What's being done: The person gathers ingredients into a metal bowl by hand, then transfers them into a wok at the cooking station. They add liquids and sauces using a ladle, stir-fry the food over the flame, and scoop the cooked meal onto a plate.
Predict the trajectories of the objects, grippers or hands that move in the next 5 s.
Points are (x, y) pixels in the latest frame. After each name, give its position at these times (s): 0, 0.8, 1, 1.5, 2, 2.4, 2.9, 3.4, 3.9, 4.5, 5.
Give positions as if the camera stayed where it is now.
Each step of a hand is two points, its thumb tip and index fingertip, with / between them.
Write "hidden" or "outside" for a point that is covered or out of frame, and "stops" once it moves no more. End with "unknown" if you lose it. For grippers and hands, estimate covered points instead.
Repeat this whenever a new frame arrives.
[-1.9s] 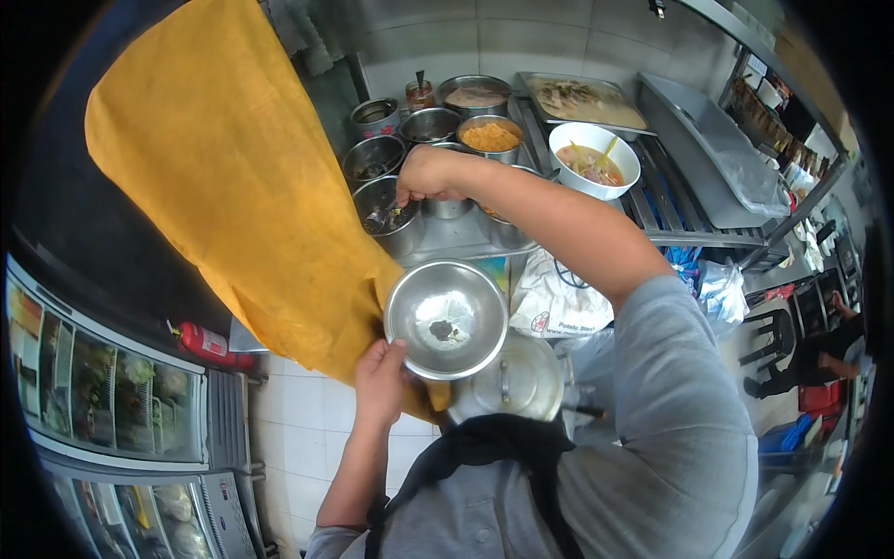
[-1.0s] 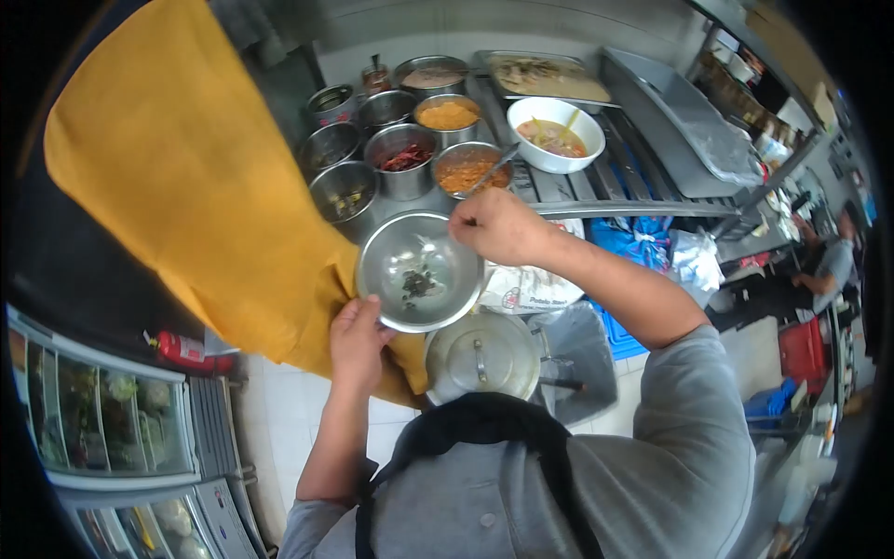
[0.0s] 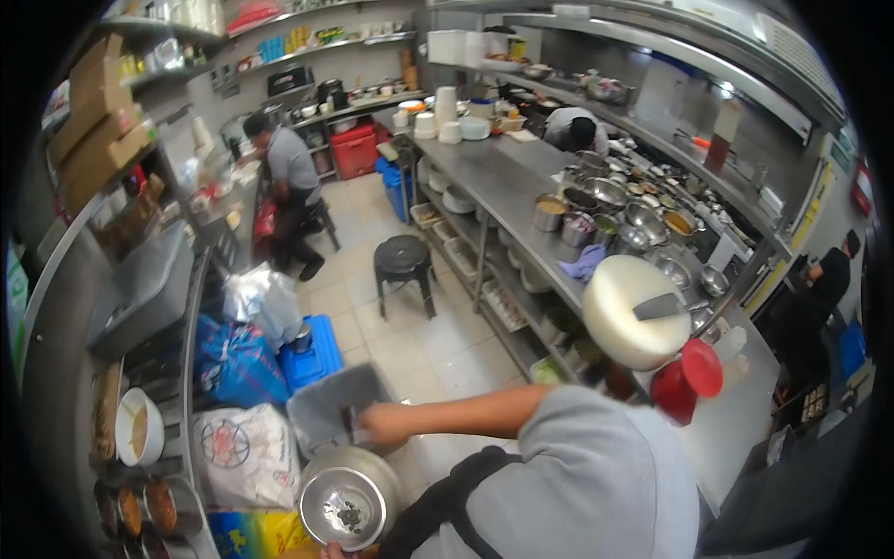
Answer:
steel mixing bowl: (344, 507) (567, 297) (574, 279) (561, 225) (572, 231) (591, 248) (613, 262) (612, 237) (599, 227) (590, 221) (591, 231)
pinch of yellow ginger strips: hidden hidden hidden hidden hidden hidden hidden hidden (547, 194) (582, 223) (581, 235)
left hand: (343, 543)/(341, 538) (540, 302)/(542, 308) (550, 280)/(552, 287) (540, 222)/(537, 228) (553, 226)/(552, 231) (571, 236)/(567, 244) (566, 190)/(566, 187) (552, 211)/(551, 205) (553, 191)/(552, 192) (578, 194)/(581, 194) (576, 195)/(575, 197)
right hand: (377, 440)/(376, 434) (603, 367)/(596, 366) (619, 332)/(613, 333) (599, 266)/(596, 269) (588, 246)/(582, 255) (605, 265)/(601, 270) (619, 273)/(613, 278) (620, 250)/(616, 254) (610, 240)/(606, 245) (598, 233)/(595, 239) (601, 244)/(596, 251)

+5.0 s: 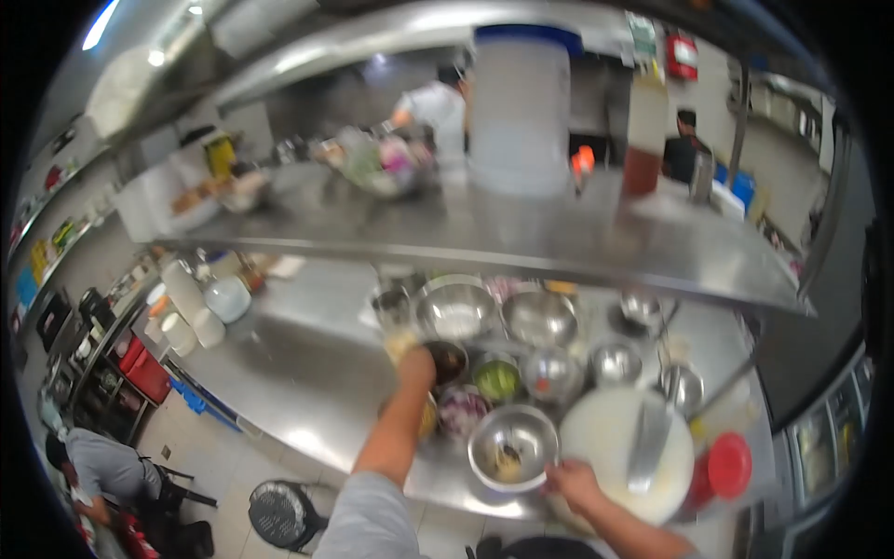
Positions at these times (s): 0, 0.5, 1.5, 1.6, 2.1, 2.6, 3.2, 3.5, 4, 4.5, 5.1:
steel mixing bowl: (513, 449) (517, 445) (511, 398) (504, 397) (563, 443) (622, 532) outside outside outside outside outside
handful of dark mushrooms: hidden hidden (453, 363) (492, 367) (550, 448) (611, 541) outside outside outside outside outside
pinch of yellow ginger strips: (506, 468) (510, 467) (505, 419) (499, 415) (550, 466) (611, 553) outside outside outside outside outside
left hand: (425, 360)/(423, 361) (431, 362)/(429, 363) (459, 353)/(456, 348) (477, 367)/(477, 355) (493, 407)/(489, 393) (577, 536)/(576, 541) outside outside outside outside outside
right hand: (546, 463)/(545, 475) (555, 463)/(553, 467) (541, 416)/(538, 421) (536, 413)/(533, 420) (597, 465)/(598, 478) (652, 539)/(654, 547) outside (324, 539)/(331, 541) (310, 474)/(315, 466) (333, 461)/(333, 452) (427, 467)/(432, 456)

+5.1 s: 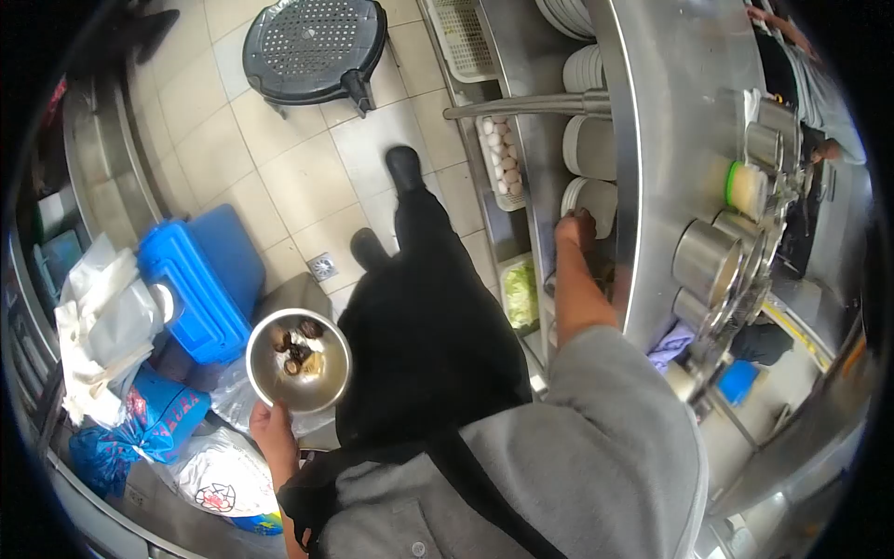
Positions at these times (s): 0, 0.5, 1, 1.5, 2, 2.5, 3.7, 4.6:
steel mixing bowl: (299, 361) (320, 365) (403, 413) (548, 437) (559, 511) (615, 457) (665, 401) (676, 361)
white rectangular plate: (594, 205) (569, 196) (518, 258) (478, 429) (468, 483) (509, 496) (670, 408) (649, 399)
handful of dark mushrooms: (296, 344) (326, 354) (425, 422) (565, 445) (559, 512) (617, 458) (665, 409) (676, 368)
pinch of yellow ginger strips: (313, 365) (334, 372) (423, 432) (544, 457) (550, 513) (606, 461) (662, 411) (670, 374)
left hand: (280, 399)/(284, 398) (304, 399)/(309, 403) (406, 466)/(406, 468) (573, 490)/(571, 489) (572, 529)/(570, 528) (617, 481)/(614, 482) (663, 436)/(661, 436) (661, 409)/(664, 400)
right hand: (572, 207)/(587, 206) (573, 221)/(578, 223) (540, 331)/(545, 324) (490, 472)/(493, 469) (483, 515)/(482, 514) (523, 517)/(521, 518) (670, 443)/(669, 444) (718, 376)/(721, 372)

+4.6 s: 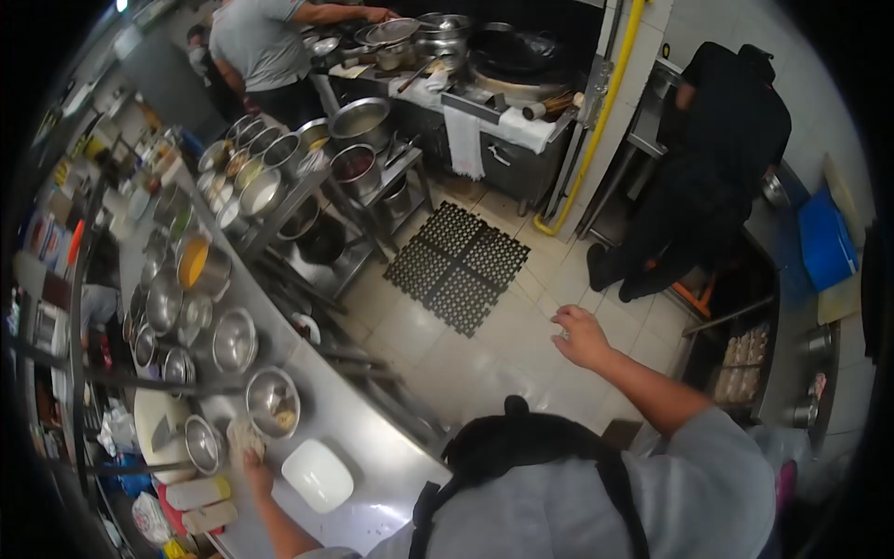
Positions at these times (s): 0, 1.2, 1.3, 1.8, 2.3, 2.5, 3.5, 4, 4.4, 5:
long steel ladle with wooden handle: hidden (422, 49) (422, 49) (406, 43) (432, 33) (388, 68) (318, 118) (318, 64) (452, 21) (530, 40)
left hand: (256, 462)/(251, 447) (389, 118)/(391, 122) (386, 106)/(387, 112) (349, 96)/(353, 99) (318, 95)/(324, 95) (310, 97)/(316, 96) (317, 101)/(319, 102) (349, 104)/(352, 106) (452, 136)/(458, 136) (491, 158)/(491, 159)
right hand: (553, 342)/(551, 324) (489, 164)/(496, 164) (477, 150)/(487, 146) (395, 65)/(393, 67) (415, 71)/(420, 69) (387, 71)/(389, 67) (338, 128)/(341, 127) (338, 66)/(334, 71) (465, 8)/(451, 18) (537, 53)/(538, 51)

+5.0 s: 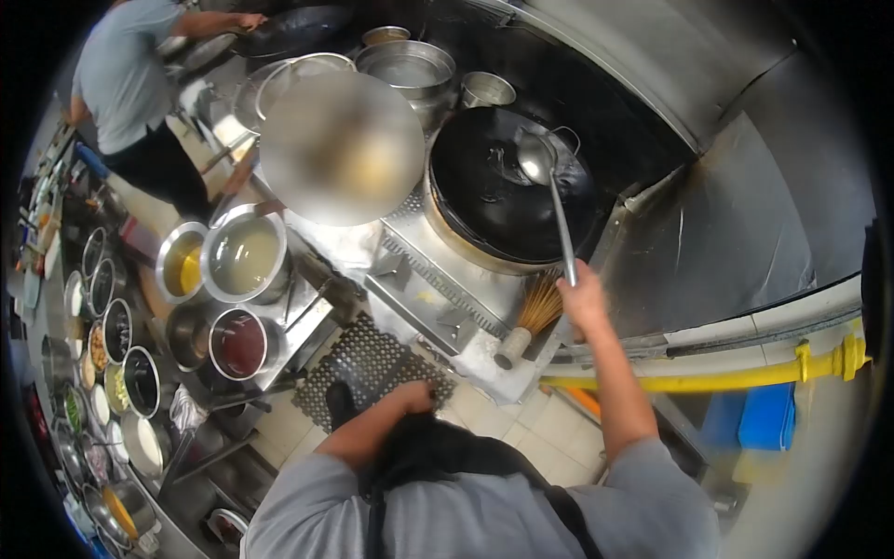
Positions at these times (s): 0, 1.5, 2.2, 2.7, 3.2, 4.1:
long steel ladle with wooden handle: (557, 207) (253, 298) (370, 312) (523, 346) (478, 319) (275, 273)
left hand: (431, 405)/(431, 389) (263, 506)/(267, 506) (293, 490)/(292, 484) (305, 466)/(303, 462) (302, 484)/(302, 481) outside
right hand: (565, 275)/(567, 260) (255, 336)/(259, 335) (422, 397)/(392, 386) (557, 423)/(548, 409) (506, 443)/(500, 408) (265, 325)/(269, 319)

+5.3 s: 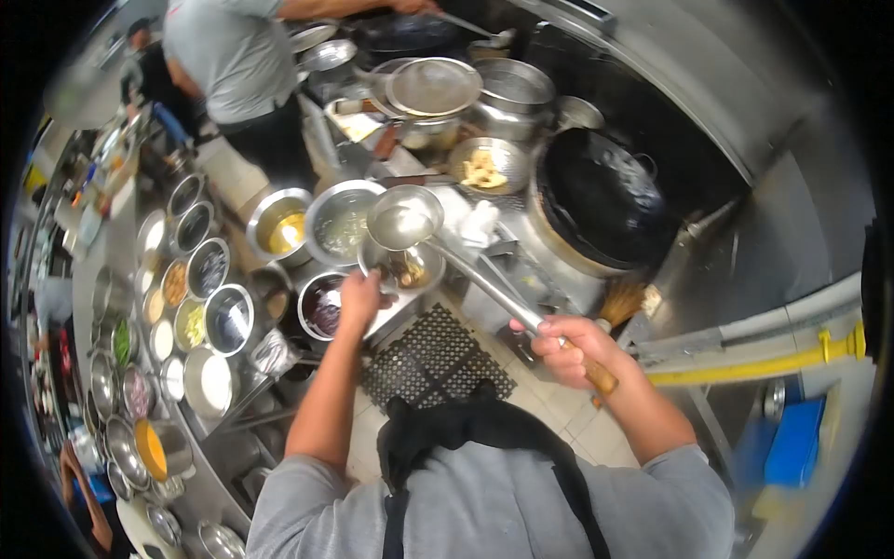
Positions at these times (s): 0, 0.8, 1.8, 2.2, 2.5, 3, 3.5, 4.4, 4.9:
steel mixing bowl: (402, 263) (619, 188) (525, 209) (298, 461) (202, 541) (209, 554) (186, 531) stops
long steel ladle with wooden handle: (478, 279) (642, 242) (619, 230) (628, 240) hidden hidden hidden (636, 216) (372, 247)
handful of dark mushrooms: (401, 268) (602, 200) (600, 209) stops
left hand: (378, 274)/(381, 279) (600, 177)/(596, 180) (474, 228)/(480, 231) (291, 485)/(296, 484) (229, 558)/(235, 555) outside (204, 524)/(213, 510) (386, 355)/(382, 349) (311, 378)/(306, 369)
right hand: (544, 326)/(521, 325) (668, 300)/(673, 283) (630, 286)/(640, 264) (506, 363)/(511, 356) (500, 363)/(505, 356) (417, 362)/(423, 350) (475, 316)/(481, 296) (626, 273)/(629, 270) (410, 319)/(401, 291)

